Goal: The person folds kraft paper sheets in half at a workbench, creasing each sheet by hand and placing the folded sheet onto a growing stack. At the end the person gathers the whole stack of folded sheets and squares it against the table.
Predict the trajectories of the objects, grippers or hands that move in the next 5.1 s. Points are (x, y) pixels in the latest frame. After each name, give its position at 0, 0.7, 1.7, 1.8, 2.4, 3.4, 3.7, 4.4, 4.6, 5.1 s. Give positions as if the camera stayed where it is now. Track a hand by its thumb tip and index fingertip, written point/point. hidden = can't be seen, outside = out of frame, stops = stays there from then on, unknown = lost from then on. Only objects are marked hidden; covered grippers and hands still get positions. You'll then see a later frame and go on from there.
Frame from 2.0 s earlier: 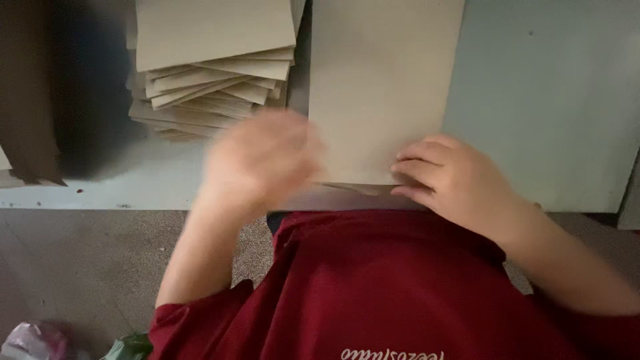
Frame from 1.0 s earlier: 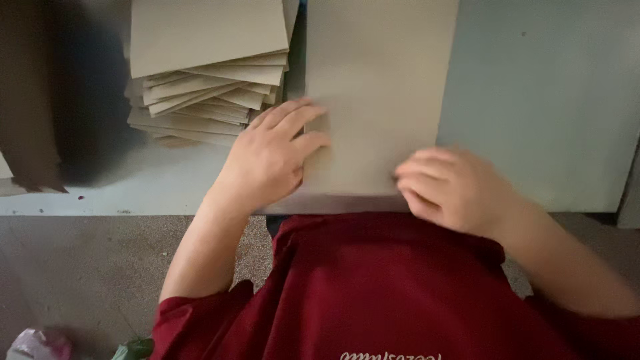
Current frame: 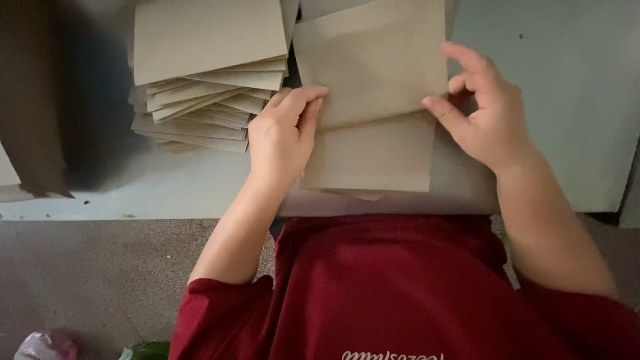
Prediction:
kraft paper sheet: (372, 64) (376, 70) (382, 71) (390, 69) (412, 47) (202, 29) stops
kraft paper sheet: hidden hidden hidden hidden (380, 97) (380, 97) (377, 89) (383, 126) (375, 87) (374, 85)
left hand: (319, 100)/(322, 90) (329, 101)/(327, 86) (360, 128)/(372, 99) (360, 129)/(378, 96) (338, 107)/(358, 75) (341, 190)/(337, 157) (338, 179)/(336, 161) (326, 145)/(320, 122) (326, 116)/(307, 71) (336, 108)/(322, 81)
right hand: (423, 101)/(444, 59) (432, 104)/(433, 100) (393, 194)/(392, 171) (394, 193)/(391, 167) (398, 190)/(394, 167) (413, 192)/(397, 171) (407, 198)/(393, 175) (434, 171)/(444, 123) (431, 103)/(464, 51) (430, 98)/(451, 61)

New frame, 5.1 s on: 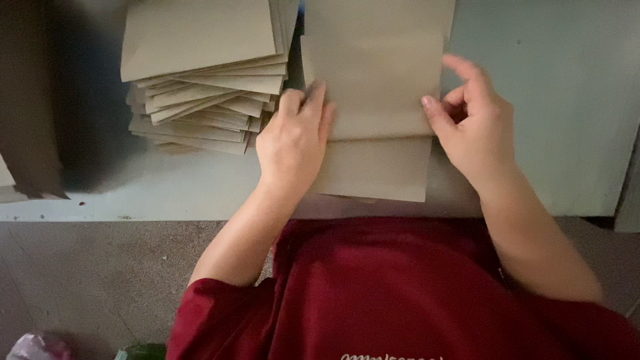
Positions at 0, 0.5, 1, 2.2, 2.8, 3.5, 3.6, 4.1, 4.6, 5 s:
kraft paper sheet: (373, 87) (376, 89) (382, 75) (208, 24) (208, 24) (208, 24) (208, 24) (208, 24) (208, 24) hidden
kraft paper sheet: hidden hidden (373, 152) (377, 93) (391, 116) (388, 79) (386, 77) (384, 77) (393, 38) (216, 28)
pile of flat kraft paper sheets: (372, 164) (372, 164) (372, 164) (372, 164) (387, 120) (385, 171) stops
left hand: (335, 110)/(321, 83) (324, 143)/(303, 105) (345, 133)/(355, 118) (307, 177)/(335, 147) (327, 152)/(338, 137) (346, 125)/(347, 110) (351, 131)/(345, 111) (318, 134)/(321, 110) (304, 105)/(309, 89) (220, 85)/(212, 69)
right hand: (429, 101)/(449, 64) (416, 172)/(427, 140) (393, 196)/(395, 174) (402, 191)/(394, 168) (440, 152)/(435, 141) (435, 123)/(437, 89) (422, 140)/(424, 108) (439, 183)/(450, 152) (410, 228)/(400, 190) (415, 202)/(412, 196)

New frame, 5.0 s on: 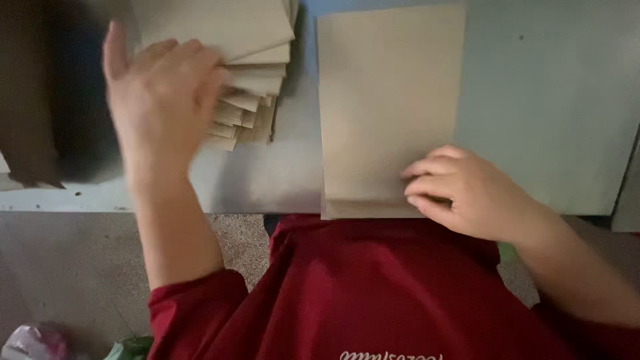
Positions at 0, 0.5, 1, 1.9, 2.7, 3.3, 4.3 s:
kraft paper sheet: (388, 112) (398, 88) (386, 69) (386, 69) (204, 23) (203, 15) (203, 15)
left hand: (218, 78)/(211, 62) (340, 126)/(309, 58) (336, 91)/(335, 75) (346, 130)/(336, 98) (189, 74)/(197, 57) (359, 225)/(364, 196) (332, 153)/(337, 144)
right hand: (412, 200)/(409, 193) (447, 108)/(470, 57) (438, 75)/(473, 27) (429, 185)/(443, 148) (401, 223)/(397, 201) (409, 225)/(403, 199) (432, 185)/(430, 154)

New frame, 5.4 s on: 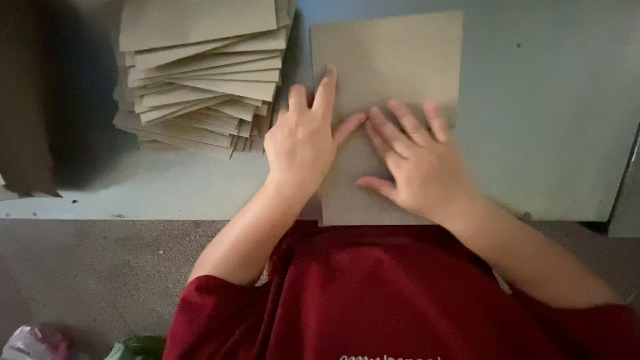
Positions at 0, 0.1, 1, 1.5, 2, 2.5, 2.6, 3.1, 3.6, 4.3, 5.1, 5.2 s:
kraft paper sheet: (386, 74) (386, 73) (243, 27) (204, 17) (204, 17) (204, 17) (204, 17) (204, 17) (204, 17) (204, 17) hidden hidden
kraft paper sheet: hidden hidden (387, 111) (387, 110) (385, 108) (381, 70) (392, 77) (385, 72) (386, 71) (395, 28) (199, 23) (199, 23)
left hand: (359, 118)/(329, 74) (350, 123)/(319, 80) (173, 45)/(179, 27) (344, 229)/(350, 197) (336, 189)/(342, 156) (333, 120)/(307, 72) (337, 122)/(329, 85) (333, 116)/(329, 89) (342, 123)/(323, 91) (349, 84)/(362, 62) (358, 221)/(355, 200) (354, 212)/(350, 195)
right hand: (367, 176)/(378, 124) (388, 175)/(401, 124) (410, 223)/(400, 192) (419, 217)/(402, 197) (433, 169)/(434, 165) (441, 111)/(452, 90) (442, 112)/(455, 103) (436, 98)/(455, 114) (372, 173)/(385, 124) (406, 205)/(402, 177) (411, 213)/(403, 195) (411, 209)/(405, 197)

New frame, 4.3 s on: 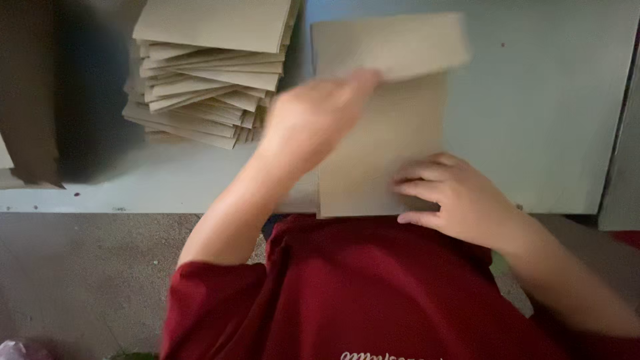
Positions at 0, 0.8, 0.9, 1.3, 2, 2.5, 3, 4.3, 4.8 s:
kraft paper sheet: (390, 48) (204, 38) stops
kraft paper sheet: (380, 130) (384, 121) (381, 120) (383, 125) (382, 120) (382, 116) (380, 116) (380, 88) (379, 88)
left hand: (346, 100)/(358, 79) (355, 234)/(353, 213) (352, 225)/(347, 208) (353, 241)/(353, 208) (344, 218)/(348, 202) (344, 226)/(346, 215) (342, 225)/(340, 214) (334, 107)/(330, 90) (344, 137)/(321, 98)
right hand: (403, 219)/(399, 191) (409, 226)/(400, 209) (408, 223)/(402, 211) (412, 227)/(409, 216) (411, 227)/(403, 204) (417, 211)/(415, 206) (413, 225)/(409, 206) (431, 108)/(456, 70) (377, 177)/(383, 138)

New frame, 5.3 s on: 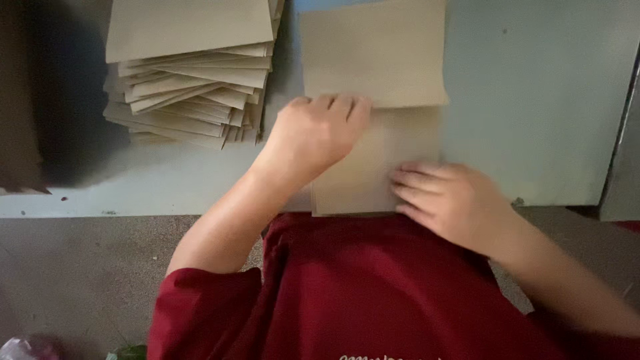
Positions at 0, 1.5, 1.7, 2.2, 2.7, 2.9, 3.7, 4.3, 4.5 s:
kraft paper sheet: (374, 58) (196, 26) (196, 26) (196, 26) (196, 26) hidden hidden hidden hidden
kraft paper sheet: (376, 145) (376, 70) (375, 70) (377, 65) (400, 35) (305, 41) (207, 27) stops
kraft paper sheet: hidden hidden hidden hidden (380, 124) (380, 124) (380, 109) (379, 104) (383, 100)
left hand: (344, 120)/(353, 104) (329, 106)/(325, 74) (331, 105)/(324, 75) (331, 122)/(308, 82) (333, 87)/(342, 69) (173, 49)/(164, 12) (314, 176)/(332, 171) stops
right hand: (405, 216)/(398, 189) (432, 89)/(467, 38) (429, 89)/(451, 39) (419, 160)/(438, 114) (404, 215)/(397, 185) (402, 209)/(396, 187) (408, 189)/(393, 170) (407, 182)/(405, 180) (408, 183)/(404, 177)

